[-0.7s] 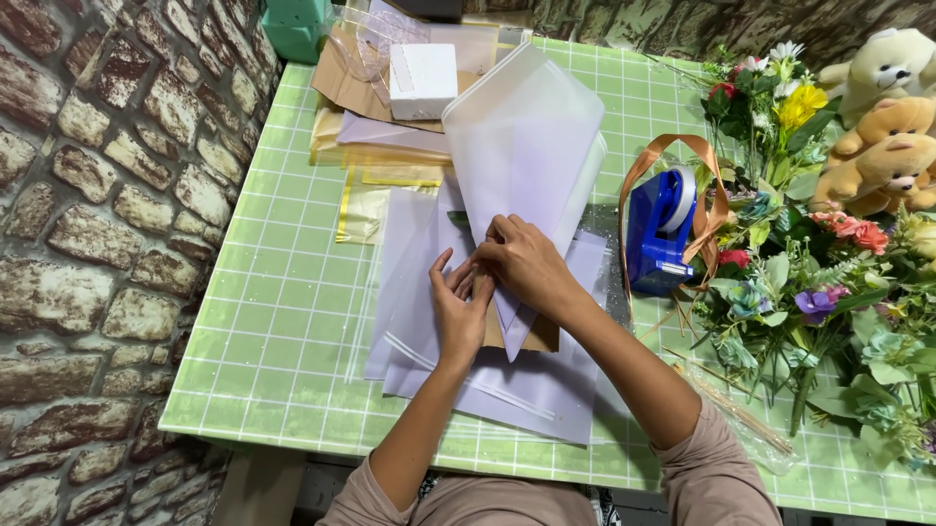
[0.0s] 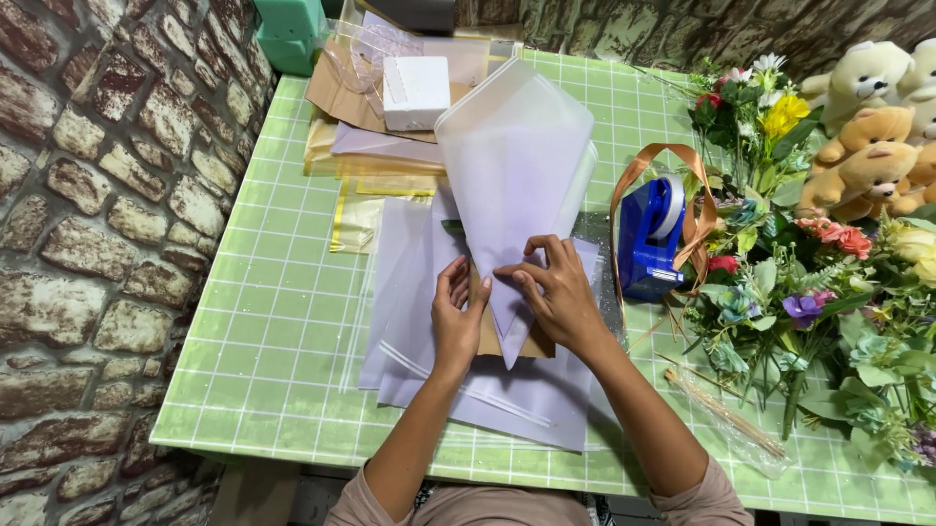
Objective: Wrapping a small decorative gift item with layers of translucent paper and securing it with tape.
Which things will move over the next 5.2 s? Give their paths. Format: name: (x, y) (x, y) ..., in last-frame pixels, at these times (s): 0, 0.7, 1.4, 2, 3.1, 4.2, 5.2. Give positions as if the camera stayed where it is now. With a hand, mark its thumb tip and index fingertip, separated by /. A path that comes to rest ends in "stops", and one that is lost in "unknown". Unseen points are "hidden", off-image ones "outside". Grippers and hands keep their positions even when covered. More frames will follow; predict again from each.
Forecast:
translucent lilac paper cone: (513, 193) (514, 191) (516, 192) (519, 190) (521, 178) stops
left hand: (493, 280)/(462, 256) (472, 271)/(472, 261) (465, 278)/(480, 267) (477, 278)/(491, 255) (489, 278)/(493, 257) (497, 278)/(480, 242) (499, 281)/(491, 255)
right hand: (517, 272)/(503, 274) (539, 284)/(515, 272) (573, 282)/(544, 269) (558, 292)/(533, 273) (539, 300)/(531, 265) (625, 272)/(604, 259) (672, 262)/(667, 265)

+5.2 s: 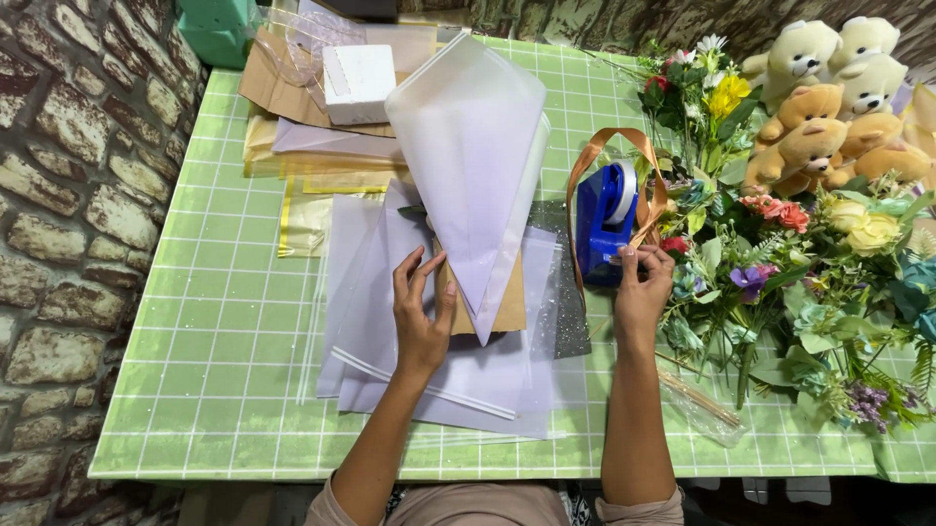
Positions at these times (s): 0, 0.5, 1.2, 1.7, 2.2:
piece of clear adhesive tape: (622, 254) (623, 267) (634, 261) (490, 300) (489, 300)
left hand: (452, 280)/(444, 254) (448, 279)/(443, 254) (440, 282)/(439, 261) (484, 300)/(480, 288) (488, 306)/(483, 309)
right hand: (627, 248)/(622, 252) (622, 276)/(622, 281) (644, 262)/(641, 266) (500, 304)/(495, 302) (500, 303)/(491, 297)

